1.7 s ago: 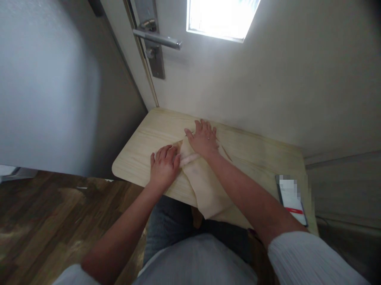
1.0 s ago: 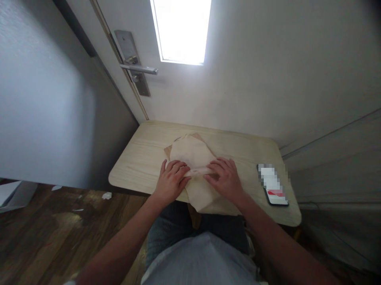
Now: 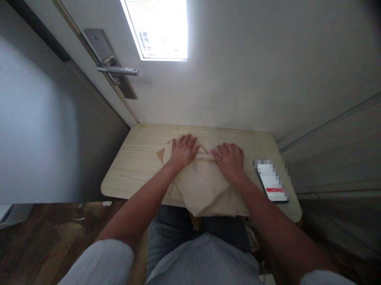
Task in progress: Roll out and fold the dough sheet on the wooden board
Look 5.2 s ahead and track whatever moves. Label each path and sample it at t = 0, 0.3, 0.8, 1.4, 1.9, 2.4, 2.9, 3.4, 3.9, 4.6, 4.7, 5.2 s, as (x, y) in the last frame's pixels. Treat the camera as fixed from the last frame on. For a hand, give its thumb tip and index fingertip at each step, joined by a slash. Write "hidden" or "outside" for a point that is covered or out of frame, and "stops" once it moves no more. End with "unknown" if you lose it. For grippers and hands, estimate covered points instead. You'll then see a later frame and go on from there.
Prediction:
wooden rolling pin: (205, 157) (206, 160) (203, 183) (190, 195) (184, 187) (183, 180) (194, 185) (204, 194) (207, 186) (207, 174) (207, 173) (207, 183)
pale dough sheet: (200, 177) (201, 177) (197, 175) (194, 175) (191, 174) (194, 177) (196, 176) stops
left hand: (199, 146)/(197, 139) (199, 156)/(198, 147) (192, 190)/(192, 184) (185, 206)/(183, 201) (179, 193)/(173, 199) (167, 177)/(162, 187) (176, 180)/(173, 189) (190, 189)/(187, 185) (199, 174)/(200, 164) (201, 153)/(200, 147) (201, 151)/(200, 146) (193, 175)/(191, 168)
right hand: (214, 152)/(217, 148) (215, 160)/(217, 155) (219, 187)/(220, 179) (193, 169)/(195, 158) (184, 156)/(189, 147) (190, 168)/(191, 161) (208, 190)/(208, 183) (221, 199)/(222, 190) (220, 186)/(224, 177) (218, 161)/(223, 156) (218, 159)/(222, 155) (223, 190)/(225, 181)

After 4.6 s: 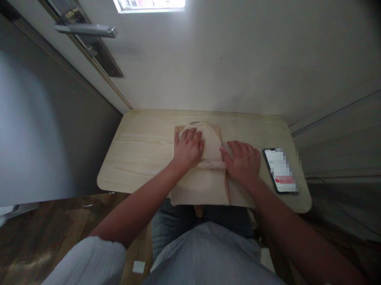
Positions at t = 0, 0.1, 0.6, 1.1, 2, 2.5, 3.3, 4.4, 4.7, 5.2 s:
wooden rolling pin: (210, 165) (210, 163) (211, 175) (197, 179) (188, 170) (187, 163) (189, 178) (189, 152) (189, 158) (190, 155)
left hand: (203, 141)/(202, 135) (204, 140)/(202, 134) (195, 167)/(192, 158) (179, 184)/(174, 172) (184, 174)/(178, 165) (183, 165)/(177, 153) (189, 191)/(182, 172) (195, 148)/(190, 137) (196, 156)/(191, 142) (197, 154)/(192, 141)
right hand: (223, 150)/(228, 144) (222, 148)/(227, 143) (228, 182)/(231, 172) (220, 184)/(218, 176) (197, 152)/(201, 141) (195, 137)/(199, 131) (204, 164)/(208, 151) (202, 128)/(203, 123) (202, 143)/(208, 132) (203, 144)/(207, 133)

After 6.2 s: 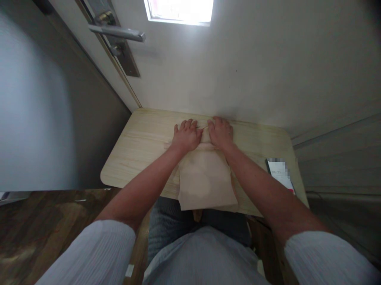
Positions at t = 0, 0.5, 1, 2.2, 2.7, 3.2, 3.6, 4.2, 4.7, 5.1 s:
wooden rolling pin: (196, 146) (195, 160) (199, 173) (210, 165) (222, 167) (210, 175) (221, 180) (225, 175) (227, 169) (224, 170)
pale dough sheet: (204, 169) (204, 170) (203, 171) (204, 169) (204, 170) (196, 173) stops
wooden board: (204, 167) (204, 167) (204, 167) (204, 167) (204, 168) (196, 172) stops
left hand: (202, 130)/(198, 122) (204, 158)/(201, 145) (192, 180)/(192, 168) (195, 172)/(194, 164) (204, 170)/(201, 159) (192, 176)/(191, 165) (205, 173)/(203, 159) (208, 148)/(211, 140) (213, 137)/(215, 132) (204, 141)/(205, 135)
right hand: (210, 122)/(213, 119) (210, 151)/(216, 140) (214, 180)/(215, 173) (230, 170)/(229, 162) (245, 175)/(243, 169) (228, 186)/(226, 179) (239, 190)/(236, 183) (240, 184)/(241, 176) (243, 177)/(244, 177) (243, 183)/(241, 179)

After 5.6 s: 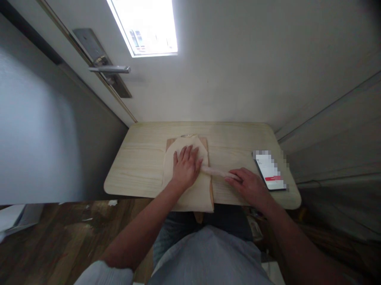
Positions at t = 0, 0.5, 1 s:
wooden rolling pin: (213, 171) (216, 164) (221, 160)
left hand: (201, 160)/(199, 149) (207, 146)/(207, 140) (213, 136)/(212, 134)
right hand: (228, 178)/(228, 176) (230, 172)/(232, 170) (233, 166)/(235, 165)

